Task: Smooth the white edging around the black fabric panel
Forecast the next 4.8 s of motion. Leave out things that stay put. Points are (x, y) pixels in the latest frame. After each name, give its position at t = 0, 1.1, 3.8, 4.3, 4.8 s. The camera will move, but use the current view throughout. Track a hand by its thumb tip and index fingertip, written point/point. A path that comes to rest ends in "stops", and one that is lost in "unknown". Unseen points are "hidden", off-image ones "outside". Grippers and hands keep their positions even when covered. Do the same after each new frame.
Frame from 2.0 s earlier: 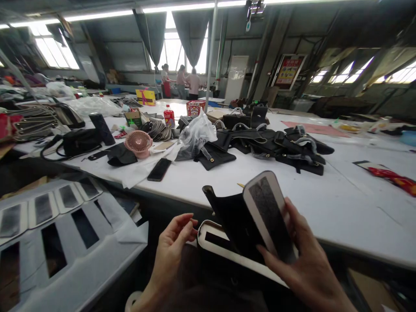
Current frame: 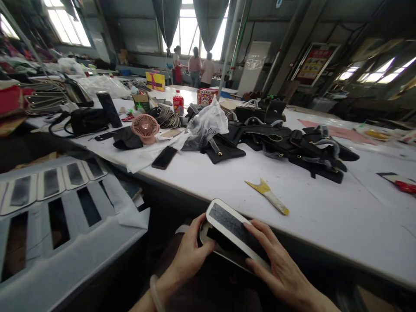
black fabric panel with white-edged oblong base: (239, 234) (236, 250) (243, 250) (238, 249) (243, 248)
black bag body with white rim: (224, 257) hidden hidden hidden (257, 222)
right hand: (252, 258)/(245, 226) (249, 278)/(236, 239) (260, 283)/(248, 238) (252, 268)/(244, 236) (252, 258)/(238, 247)

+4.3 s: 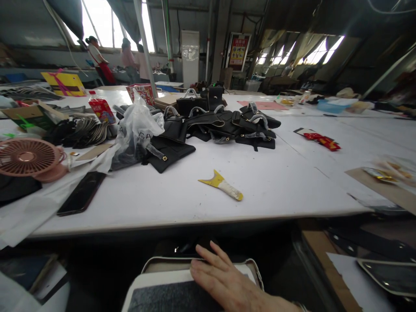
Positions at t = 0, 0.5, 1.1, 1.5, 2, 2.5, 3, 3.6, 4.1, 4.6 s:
black fabric panel with white-edged oblong base: (185, 296) (191, 292) (189, 283) (186, 288) (186, 283) (187, 288) (188, 279) (196, 276) (210, 276) (213, 277)
black bag body with white rim: hidden (195, 250) (203, 249) (198, 250) (203, 246) (204, 245) (198, 247) (202, 304) (225, 311) (228, 308)
right hand: (209, 308)/(190, 273) (205, 296)/(190, 285) (203, 296)/(193, 284) (203, 301)/(200, 289) (200, 294)/(200, 289) (202, 305)/(199, 298) outside/(198, 275) (219, 275)/(208, 257) (249, 214)/(237, 208) (280, 203)/(271, 205)

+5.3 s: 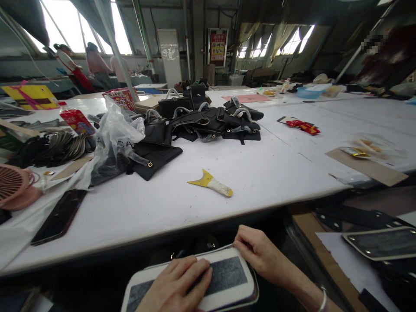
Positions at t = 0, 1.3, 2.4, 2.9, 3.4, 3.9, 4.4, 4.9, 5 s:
black fabric panel with white-edged oblong base: (205, 281) (201, 286) (192, 283) (183, 284) (152, 299) (151, 305) (148, 311) outside outside
black bag body with white rim: (228, 308) (236, 311) outside outside outside outside outside outside outside
left hand: outside/(212, 273) outside/(231, 282) (231, 306)/(236, 286) (243, 295)/(237, 281) (196, 285)/(199, 267) outside (123, 307)/outside (124, 309)/(139, 299) (112, 306)/(128, 293)
right hand: (235, 240)/(242, 254) (236, 238)/(240, 251) (237, 240)/(241, 254) (210, 263)/(212, 252) outside/(131, 283) (173, 300)/(136, 287) outside/(125, 295) outside/(124, 303) outside/(125, 303)

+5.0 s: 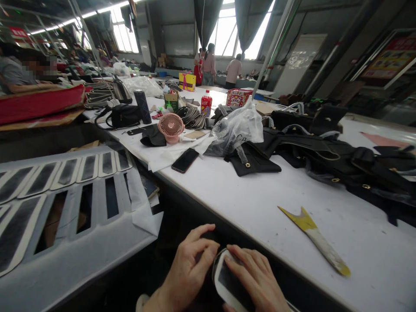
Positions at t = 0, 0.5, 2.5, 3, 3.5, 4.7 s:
black fabric panel with white-edged oblong base: (235, 286) (234, 283) (235, 279) (241, 284) (237, 286) (253, 297)
black bag body with white rim: (216, 296) (216, 295) (217, 298) (223, 309) (217, 304) (221, 303)
left hand: (216, 251)/(223, 253) (225, 256)/(227, 251) (206, 257)/(221, 281) (214, 249)/(225, 258) (217, 251)/(231, 260) (208, 250)/(220, 259)
right hand: (229, 293)/(227, 260) (240, 290)/(228, 263) (232, 278)/(222, 262) (229, 276)/(220, 263) (225, 272)/(219, 262) (236, 271)/(232, 268)

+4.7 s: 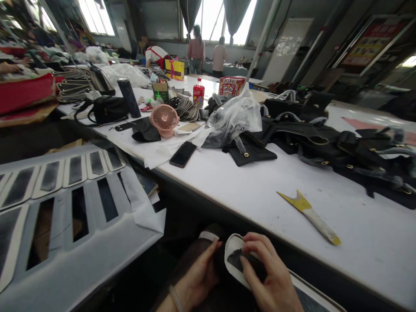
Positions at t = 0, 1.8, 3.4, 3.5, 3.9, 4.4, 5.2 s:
black fabric panel with white-edged oblong base: (263, 277) (286, 289) (294, 295) (295, 296) (299, 299) (302, 295) (305, 299)
black bag body with white rim: (234, 288) (228, 287) (229, 285) (230, 286) (231, 290) (242, 293) (241, 293)
left hand: (216, 240)/(227, 246) (223, 235)/(228, 237) unknown
right hand: (247, 257)/(244, 255) (236, 263)/(231, 246) (229, 262)/(226, 253) (230, 261)/(226, 254) (242, 261)/(234, 248) (258, 261)/(252, 250) (251, 256)/(244, 256)

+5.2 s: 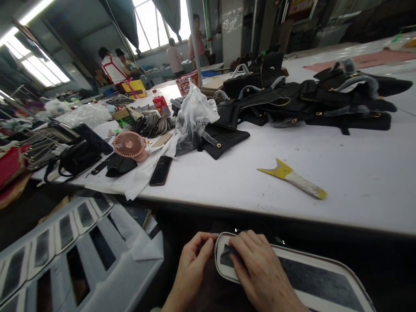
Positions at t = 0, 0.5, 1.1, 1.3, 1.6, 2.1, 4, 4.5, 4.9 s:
black fabric panel with white-edged oblong base: (292, 274) (294, 273) (285, 270) (282, 269) (281, 270) (282, 273) (280, 279) (269, 269) (291, 273)
black bag body with white rim: (233, 295) (231, 291) (223, 289) (221, 288) (221, 289) (221, 292) outside (290, 311) outside
left hand: (215, 238)/(218, 242) (218, 238)/(233, 247) (215, 239)/(223, 232) (215, 241)/(224, 233) (215, 244)/(223, 234) (216, 248)/(225, 237) (227, 246)/(228, 233) unknown
right hand: (237, 251)/(230, 254) (242, 264)/(232, 263) (224, 253)/(219, 257) (224, 254)/(219, 259) (224, 258)/(219, 262) (225, 258)/(219, 252) (357, 268)/(324, 260) (347, 273)/(327, 273) unknown

